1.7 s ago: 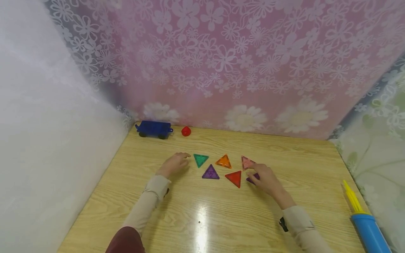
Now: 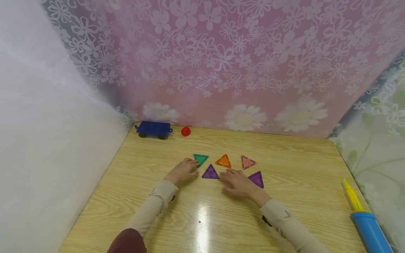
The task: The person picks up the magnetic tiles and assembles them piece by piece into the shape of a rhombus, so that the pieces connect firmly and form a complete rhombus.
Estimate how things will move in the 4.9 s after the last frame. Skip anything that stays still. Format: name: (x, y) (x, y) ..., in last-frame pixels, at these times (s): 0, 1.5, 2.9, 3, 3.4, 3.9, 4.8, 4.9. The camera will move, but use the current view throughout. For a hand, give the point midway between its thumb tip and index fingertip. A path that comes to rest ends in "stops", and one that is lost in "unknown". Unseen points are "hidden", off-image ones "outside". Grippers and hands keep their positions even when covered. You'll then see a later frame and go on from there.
green triangular magnetic tile: (201, 160) (198, 165) (198, 175) (198, 175) (198, 178) stops
purple triangular magnetic tile: (211, 173) (211, 176) (212, 184) stops
left hand: (204, 167) (201, 174) (202, 186) (202, 186) (202, 189) (202, 181) stops
right hand: (225, 182) (224, 189) (224, 199) (224, 199) (226, 201) (224, 186) (219, 184) (218, 183)

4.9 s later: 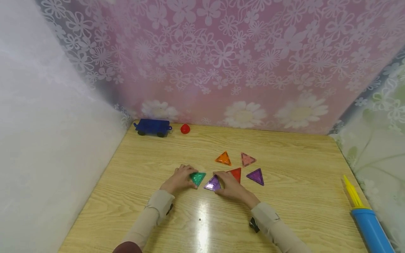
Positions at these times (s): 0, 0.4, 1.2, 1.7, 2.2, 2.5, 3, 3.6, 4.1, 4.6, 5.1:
left hand: (203, 179) (204, 180) (208, 180) (208, 180) (208, 180) (208, 181) stops

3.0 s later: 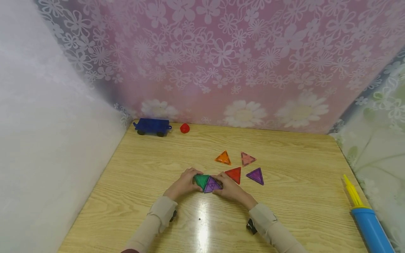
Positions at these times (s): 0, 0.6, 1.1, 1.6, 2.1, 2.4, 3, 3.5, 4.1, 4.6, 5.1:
orange triangular magnetic tile: (223, 159) (223, 159) (223, 159) (223, 159) (223, 159) (223, 159) (223, 159) (223, 157) (221, 160) (217, 163) (214, 167)
right hand: (216, 184) (215, 185) (215, 186) (215, 186) (215, 186) (216, 180) (223, 168) (225, 166) (225, 168) (221, 173) (218, 177)

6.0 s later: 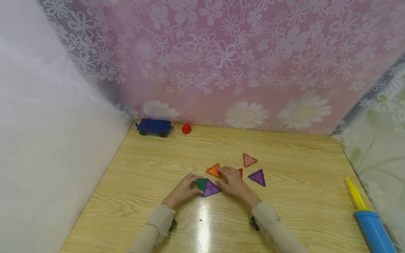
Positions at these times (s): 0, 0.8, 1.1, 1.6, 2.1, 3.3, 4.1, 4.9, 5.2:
orange triangular magnetic tile: (215, 171) (215, 170) (215, 171) (214, 173) (215, 174) (214, 179) stops
right hand: (220, 174) (220, 168) (220, 168) (219, 170) (219, 172) (218, 180) stops

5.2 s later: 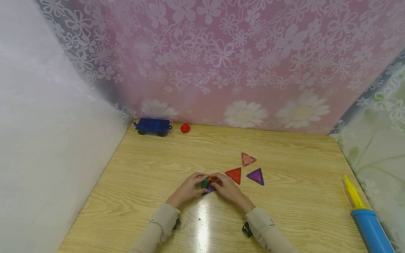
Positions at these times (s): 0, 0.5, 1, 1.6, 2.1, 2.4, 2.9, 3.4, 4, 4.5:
green triangular magnetic tile: (206, 183) (206, 183) (205, 183) (205, 183) (202, 181) (199, 179) (197, 175) stops
purple triangular magnetic tile: (209, 189) (211, 188) (212, 187) (212, 185) (209, 182) (207, 179) (204, 176) (203, 173) stops
orange triangular magnetic tile: (213, 179) (212, 178) (212, 177) (213, 177) (210, 175) (207, 173) (204, 170) (202, 167) stops
left hand: (213, 181) (213, 182) (213, 182) (214, 182) (211, 180) (209, 178) (205, 175) (204, 172) unknown
right hand: (214, 180) (215, 179) (216, 178) (220, 177) (233, 177) (237, 178) (239, 178) (239, 179) (238, 181) (235, 184)

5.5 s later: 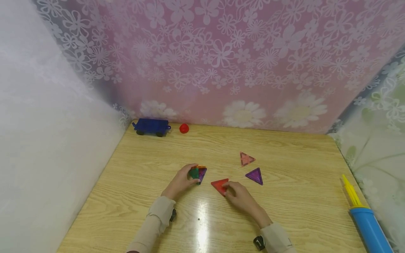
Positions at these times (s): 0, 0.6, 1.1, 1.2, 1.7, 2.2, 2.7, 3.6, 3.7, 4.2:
purple triangular magnetic tile: (255, 176) (255, 176) (255, 176) (255, 176) (255, 174) (255, 175) (254, 175) (247, 182) (247, 182) (243, 185)
right hand: (228, 189) (228, 189) (236, 183) (238, 182) (250, 178) (256, 178) (256, 179) (250, 185) stops

